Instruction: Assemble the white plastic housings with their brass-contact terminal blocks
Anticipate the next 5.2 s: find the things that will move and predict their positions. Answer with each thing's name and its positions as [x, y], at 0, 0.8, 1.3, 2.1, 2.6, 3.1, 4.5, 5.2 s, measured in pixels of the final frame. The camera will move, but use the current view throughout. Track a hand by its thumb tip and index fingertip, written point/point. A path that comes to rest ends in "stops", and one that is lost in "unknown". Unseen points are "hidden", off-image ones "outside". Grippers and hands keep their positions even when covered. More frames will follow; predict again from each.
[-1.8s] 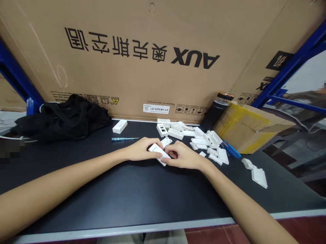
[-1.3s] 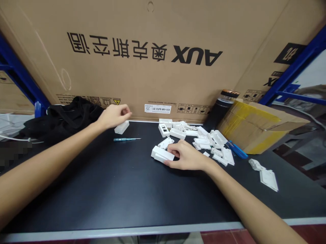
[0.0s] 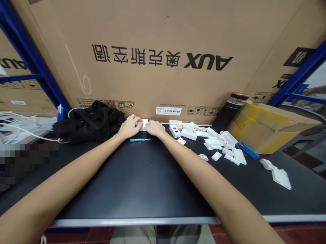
open white housing shell with cut-outs: hidden [228, 140] [227, 142] [178, 144] [181, 162] [185, 162] [188, 164] [186, 158]
long white slotted housing shell: [189, 134] [189, 134] [189, 134] [189, 134] [189, 134] [191, 137] [195, 140] [195, 140]
left hand: [142, 123]/[142, 123] [148, 130]/[147, 124] [152, 130]/[150, 131] [176, 149]/[176, 142] [176, 157]/[178, 154] [175, 158]/[179, 157] [178, 165]/[180, 163] [177, 164]/[176, 162]
right hand: [143, 128]/[145, 126] [224, 138]/[228, 139] [227, 145]/[227, 146] [182, 138]/[185, 141] [201, 137]/[200, 136] [196, 140]/[198, 140] [217, 154]/[216, 152] [223, 163]/[216, 159]

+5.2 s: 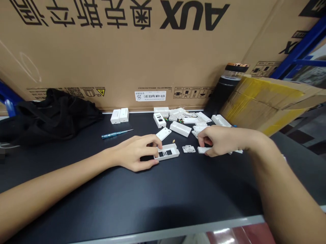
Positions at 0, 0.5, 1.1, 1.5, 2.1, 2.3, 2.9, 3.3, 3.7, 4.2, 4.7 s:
open white housing shell with cut-outs: [167, 152] [167, 154] [167, 160] [167, 160] [167, 160] [167, 160] [168, 160] [167, 169] [155, 164] [154, 151] [157, 146]
left hand: [155, 161]/[155, 158] [155, 160]/[156, 161] [152, 159]/[154, 159] [158, 148]/[155, 144] [153, 135]/[152, 133] [153, 137]/[153, 136] [155, 168]/[161, 159] [153, 172]/[156, 167] [151, 169]/[148, 163] [154, 154]/[157, 148] [156, 149]/[158, 147]
right hand: [213, 154]/[206, 150] [209, 153]/[205, 149] [194, 149]/[198, 143] [188, 154]/[189, 150] [187, 151]/[189, 147] [196, 123]/[196, 125] [198, 127]/[195, 127] [199, 139]/[199, 136] [200, 145]/[201, 142] [197, 133]/[204, 134] [188, 119]/[184, 122]

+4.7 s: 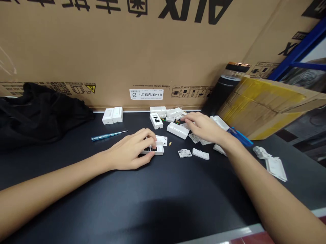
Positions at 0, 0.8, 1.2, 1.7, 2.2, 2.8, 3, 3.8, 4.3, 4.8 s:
small white terminal block: hidden [169, 116] [162, 158] [163, 162] [163, 168] [161, 175] stops
left hand: [152, 154]/[154, 151] [152, 153]/[150, 149] [152, 161]/[150, 147] [158, 176]/[161, 165] [156, 173]/[156, 172] [154, 179]/[153, 178] [153, 178]/[152, 180] [154, 179]/[151, 180] [153, 179]/[153, 178] [154, 179]/[153, 177]
right hand: [186, 120]/[181, 123] [175, 120]/[172, 121] [172, 160]/[171, 163] [185, 122]/[183, 123] [180, 126]/[179, 128] [186, 132]/[187, 135] [180, 148]/[181, 150] [172, 161]/[175, 166] [176, 158]/[178, 159] [178, 163]/[177, 166]

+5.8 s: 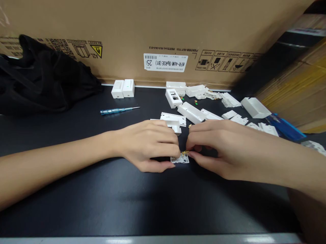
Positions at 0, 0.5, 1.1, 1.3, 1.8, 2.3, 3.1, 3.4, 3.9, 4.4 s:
long white slotted housing shell: [191, 113] [191, 113] [191, 113] [191, 113] [191, 113] [191, 113] [199, 115] stops
small brass contact: [184, 153] [186, 150] [185, 153] hidden hidden hidden [174, 157] stops
left hand: [173, 164]/[175, 159] [168, 152]/[181, 150] [174, 165]/[178, 156] [174, 165]/[177, 157] [176, 174]/[183, 158] [169, 156]/[185, 158] [174, 161]/[181, 147] [175, 162]/[186, 150] [176, 160]/[183, 150] [174, 159]/[187, 155]

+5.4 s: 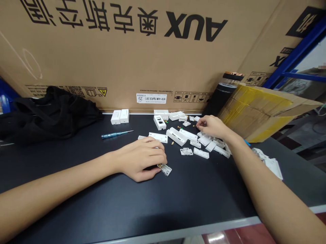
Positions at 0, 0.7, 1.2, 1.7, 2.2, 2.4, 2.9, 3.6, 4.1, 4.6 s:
small brass contact: hidden hidden hidden hidden [173, 140] [173, 148] [167, 161] stops
left hand: [159, 169]/[165, 167] [159, 168]/[165, 166] [160, 168]/[166, 165] [160, 168]/[165, 165] [161, 167]/[164, 164] [162, 170]/[163, 164] [162, 174]/[159, 168] [162, 174]/[157, 167] [161, 172]/[162, 168] [160, 169]/[162, 167]
right hand: [200, 127]/[198, 128] [193, 119]/[188, 118] [167, 122]/[166, 124] [177, 119]/[176, 120] [174, 139]/[175, 139] [174, 149]/[176, 149] [172, 160]/[169, 164] [172, 161]/[169, 167] [171, 159]/[170, 168] [174, 158]/[167, 168]

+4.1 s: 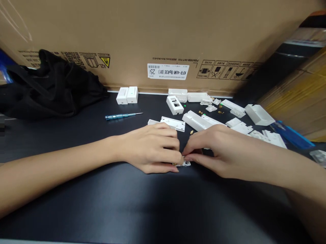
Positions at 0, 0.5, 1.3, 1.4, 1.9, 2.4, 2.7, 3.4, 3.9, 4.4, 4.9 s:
small white terminal block: [182, 163] [180, 161] [182, 164] [181, 163] [182, 165] [181, 163] [180, 163] [181, 170] [182, 171] [181, 166] [182, 167]
long white slotted housing shell: [195, 121] [195, 121] [195, 121] [195, 121] [195, 121] [195, 121] [196, 120] [201, 113] [199, 110] stops
small brass contact: [183, 157] [184, 157] [182, 159] [182, 159] [186, 165] [185, 168] [185, 171] [185, 176] [188, 173] [187, 166] [187, 169]
left hand: [177, 170]/[178, 164] [176, 166]/[178, 162] [175, 166]/[177, 163] [175, 166]/[177, 163] [175, 165]/[183, 162] [175, 165]/[186, 162] [171, 158]/[186, 158] [173, 166]/[174, 160] [173, 169]/[180, 167] [176, 174]/[178, 164] [180, 150]/[180, 145]
right hand: [193, 155]/[189, 166] [196, 154]/[186, 166] [195, 158]/[187, 166] [193, 159]/[187, 166] [196, 154]/[194, 163] [213, 119]/[212, 126] [207, 125]/[204, 129] [201, 123]/[196, 122] [200, 131]/[192, 136] [204, 136]/[204, 136] [198, 151]/[212, 142]

